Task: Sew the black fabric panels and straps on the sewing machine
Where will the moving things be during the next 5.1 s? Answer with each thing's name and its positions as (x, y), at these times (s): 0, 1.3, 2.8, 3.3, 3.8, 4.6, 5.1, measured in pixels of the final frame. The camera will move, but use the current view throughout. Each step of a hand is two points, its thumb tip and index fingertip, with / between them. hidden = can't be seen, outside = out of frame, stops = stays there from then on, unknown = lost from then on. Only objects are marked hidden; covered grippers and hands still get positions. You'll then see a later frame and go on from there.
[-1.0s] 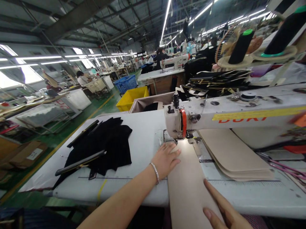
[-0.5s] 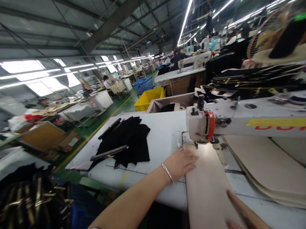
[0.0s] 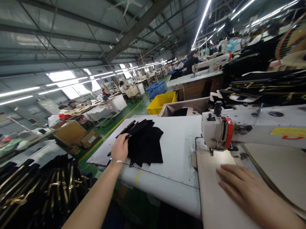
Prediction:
beige panel: (222, 197) (246, 218) (237, 201) (237, 198) (231, 182) (227, 163) (223, 156)
black zippered fabric panel: (136, 141) (199, 197) (197, 187) (198, 190) (194, 166) (192, 146) (190, 136)
left hand: (129, 141)/(131, 136) (206, 155)/(207, 155) outside (218, 195)/(225, 179) (223, 216)/(229, 204) (212, 182)/(219, 182) (207, 164)/(215, 164)
right hand: (221, 186)/(217, 168) (220, 179)/(216, 160) outside unknown

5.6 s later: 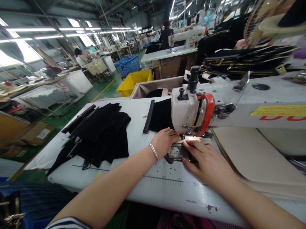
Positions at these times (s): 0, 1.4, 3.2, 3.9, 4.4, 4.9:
beige panel: (190, 138) hidden (173, 115) (168, 117) (165, 92) hidden
black zippered fabric panel: (161, 115) hidden (165, 102) (150, 112) (151, 92) hidden
pink thread snips: hidden hidden (255, 184) (180, 137) (243, 151) outside

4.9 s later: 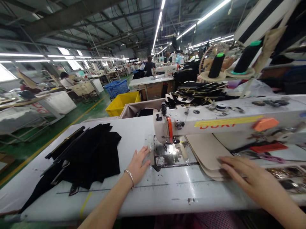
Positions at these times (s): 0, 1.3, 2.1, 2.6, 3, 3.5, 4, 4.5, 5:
beige panel: (210, 153) (178, 200) (178, 192) (174, 178) (174, 178) (173, 187) (176, 192) (180, 195) (176, 195)
black zippered fabric panel: (88, 155) (88, 155) (88, 155) (88, 155) (84, 151) (135, 190) (134, 194) (143, 195) (134, 192)
left hand: (148, 160)/(150, 149) (174, 178)/(175, 163) (169, 167)/(171, 156) (119, 146)/(121, 140) (78, 147)/(85, 140) (148, 158)/(151, 152) (143, 142)/(146, 142) (164, 153)/(164, 153) (150, 148)/(148, 146)
right hand: (223, 173)/(217, 158) (203, 210)/(199, 189) (198, 172)/(192, 153) unknown

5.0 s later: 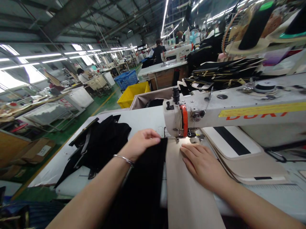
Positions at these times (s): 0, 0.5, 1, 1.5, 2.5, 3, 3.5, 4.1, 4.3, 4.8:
beige panel: (189, 191) (205, 197) (205, 196) (204, 195) (197, 181) (197, 178) (193, 166) (191, 152) (190, 149) (188, 142)
black zippered fabric panel: (141, 188) (168, 190) (169, 189) (167, 187) (165, 178) (165, 180) (162, 157) (160, 142) (159, 137) (157, 126)
left hand: (159, 141)/(157, 139) (174, 144)/(175, 144) (174, 143)/(175, 143) (174, 151)/(178, 146) outside/(182, 226) (184, 186)/(189, 169) (183, 198)/(189, 188) (180, 177)/(185, 173) (178, 168)/(183, 165) (176, 151)/(180, 150)
right hand: (186, 160)/(181, 150) (183, 163)/(180, 147) (183, 162)/(179, 147) (184, 162)/(180, 149) outside/(197, 219) unknown

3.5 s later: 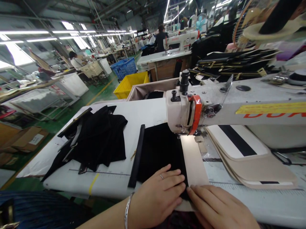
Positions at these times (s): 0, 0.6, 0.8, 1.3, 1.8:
beige panel: (193, 164) (191, 150) (190, 146) (188, 139) (188, 138)
black zippered fabric panel: (160, 155) (159, 138) (158, 133) (156, 120) (156, 116)
left hand: (182, 200)/(188, 189) (179, 176)/(184, 172) (177, 166)/(183, 163) (175, 148)/(179, 147) (174, 141)/(178, 141)
right hand: (203, 208)/(189, 195) (191, 180)/(185, 168) (190, 173)/(183, 161) (185, 159)/(181, 148) (183, 155)/(181, 141)

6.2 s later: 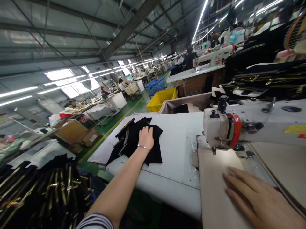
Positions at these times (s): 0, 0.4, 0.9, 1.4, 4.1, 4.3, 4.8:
beige panel with black-striped white side: (222, 194) (225, 197) (236, 211) (248, 227) (238, 184) (236, 178) (233, 166)
black zippered fabric panel: (137, 137) (134, 136) (184, 191) (197, 201) (197, 166) (197, 160) (193, 146)
left hand: (157, 137)/(159, 132) (145, 135)/(148, 127) (184, 147)/(181, 146) (213, 157)/(213, 158) (227, 224)/(236, 220) (223, 213)/(231, 216) (217, 188)/(225, 187)
right hand: (230, 194)/(224, 175) (226, 187)/(220, 168) (226, 178)/(218, 162) (224, 178)/(219, 161) unknown

